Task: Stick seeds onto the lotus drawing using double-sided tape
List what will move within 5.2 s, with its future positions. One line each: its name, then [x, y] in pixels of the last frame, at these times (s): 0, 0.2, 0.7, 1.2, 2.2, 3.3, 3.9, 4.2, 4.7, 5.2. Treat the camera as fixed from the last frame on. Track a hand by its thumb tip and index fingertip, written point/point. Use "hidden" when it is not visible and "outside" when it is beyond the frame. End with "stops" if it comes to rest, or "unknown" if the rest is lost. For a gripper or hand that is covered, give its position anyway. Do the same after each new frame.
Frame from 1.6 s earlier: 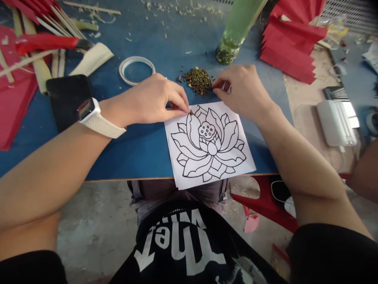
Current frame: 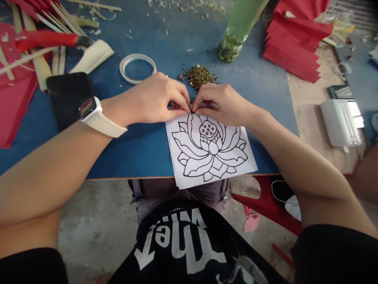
left hand: [187, 115]/[186, 118] [188, 115]/[186, 118] [186, 114]/[186, 119] [186, 113]/[187, 115] [187, 114]/[187, 116] [189, 117]/[188, 121] [188, 115]/[190, 119] [188, 122]/[191, 124] [188, 120]/[193, 120] [184, 105]/[193, 101]
right hand: [195, 112]/[192, 114] [195, 113]/[191, 117] [194, 113]/[191, 115] [194, 115]/[194, 114] [190, 117]/[195, 114] [188, 115]/[194, 114] [192, 111]/[195, 110] [196, 105]/[196, 106] [195, 96]/[199, 99] [202, 93]/[203, 92]

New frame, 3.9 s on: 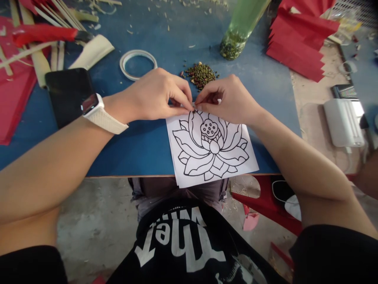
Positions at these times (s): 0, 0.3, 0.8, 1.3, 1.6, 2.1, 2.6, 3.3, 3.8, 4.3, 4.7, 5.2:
small green seed: hidden hidden hidden hidden [207, 89] [193, 111] [192, 115] [194, 112] hidden hidden hidden hidden
left hand: [189, 114]/[191, 117] [189, 120]/[192, 122] [189, 119]/[194, 118] [185, 103]/[194, 99] [185, 101]/[193, 102] [185, 103]/[190, 105] [184, 104]/[189, 107] [191, 115]/[187, 118] [188, 114]/[184, 117] stops
right hand: [193, 109]/[196, 108] [198, 104]/[197, 104] [196, 94]/[201, 97] [203, 90]/[205, 90] [204, 88]/[207, 91] [196, 109]/[194, 113] [195, 111]/[191, 119] [198, 109]/[195, 111] [196, 111]/[188, 118] [197, 110]/[190, 116] [219, 83]/[215, 82] [221, 84]/[221, 82]

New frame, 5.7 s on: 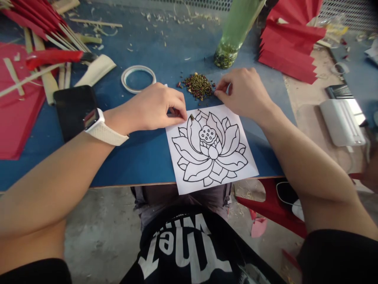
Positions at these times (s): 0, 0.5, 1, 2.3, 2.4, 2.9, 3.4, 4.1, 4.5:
small green seed: hidden [206, 96] [192, 121] [196, 117] [196, 118] [197, 114] [192, 124] [193, 121] [193, 120]
left hand: [186, 119]/[183, 125] [188, 119]/[183, 125] [188, 120]/[185, 124] [192, 121]/[191, 127] [192, 121]/[192, 127] [188, 124]/[192, 125] [186, 123]/[190, 118] stops
right hand: [211, 94]/[216, 96] [203, 99]/[207, 101] [194, 120]/[192, 124] [197, 117]/[198, 117] [196, 117]/[197, 117] [197, 114]/[198, 114] [193, 122]/[190, 127] [193, 123]/[194, 123] [192, 123]/[195, 123]

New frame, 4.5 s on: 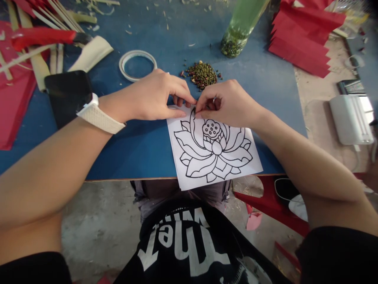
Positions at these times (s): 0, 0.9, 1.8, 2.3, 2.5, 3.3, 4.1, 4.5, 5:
left hand: [188, 115]/[192, 112] [191, 116]/[186, 115] [191, 117]/[185, 119] [190, 116]/[196, 119] [189, 118]/[197, 124] [187, 112]/[194, 120] [185, 97]/[192, 106] [184, 98]/[191, 108] [183, 100]/[192, 107]
right hand: [195, 116]/[197, 116] [197, 115]/[197, 114] [197, 113]/[196, 115] [191, 104]/[201, 103] [195, 89]/[205, 88] [206, 84]/[203, 89] [201, 86]/[206, 91] [204, 88]/[210, 90] [207, 88]/[215, 90]

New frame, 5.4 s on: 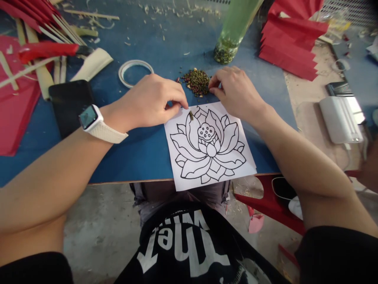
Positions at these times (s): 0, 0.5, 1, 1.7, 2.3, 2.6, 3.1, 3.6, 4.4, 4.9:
small green seed: hidden [211, 88] [196, 110] [192, 120] [194, 114] [194, 116] [191, 117] [193, 119] hidden hidden
left hand: [180, 104]/[188, 111] [179, 105]/[189, 111] [176, 107]/[185, 115] [180, 112]/[184, 118] [192, 122]/[186, 119] [192, 118]/[190, 118] [187, 115]/[188, 114] [188, 116]/[191, 117] [182, 119]/[193, 125] [182, 112]/[198, 92]
right hand: [204, 91]/[212, 93] [205, 94]/[208, 91] [198, 110]/[199, 109] [196, 120]/[195, 121] [197, 119]/[199, 111] [196, 120]/[198, 111] [189, 120]/[197, 115] [190, 102]/[199, 100] [207, 93]/[202, 95] [201, 92]/[204, 97]

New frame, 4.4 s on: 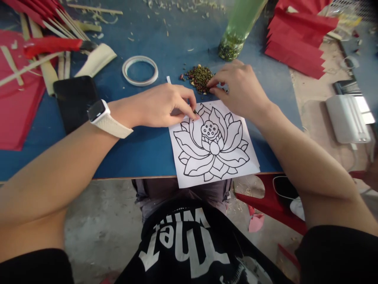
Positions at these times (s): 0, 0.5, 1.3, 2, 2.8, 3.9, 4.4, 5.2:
small green seed: hidden hidden [208, 87] [195, 118] [196, 119] [196, 114] [196, 118] hidden
left hand: [185, 116]/[196, 122] [185, 109]/[202, 89] [184, 107]/[199, 95] [187, 108]/[196, 98] [187, 111]/[193, 107] [194, 118]/[193, 109] [197, 114]/[192, 109] [159, 73]/[144, 81]
right hand: [210, 90]/[205, 92] [204, 89]/[207, 94] [207, 94]/[208, 87] [198, 121]/[188, 113] [199, 116]/[191, 121] [201, 110]/[198, 114] [203, 112]/[198, 113] [191, 117]/[195, 118]

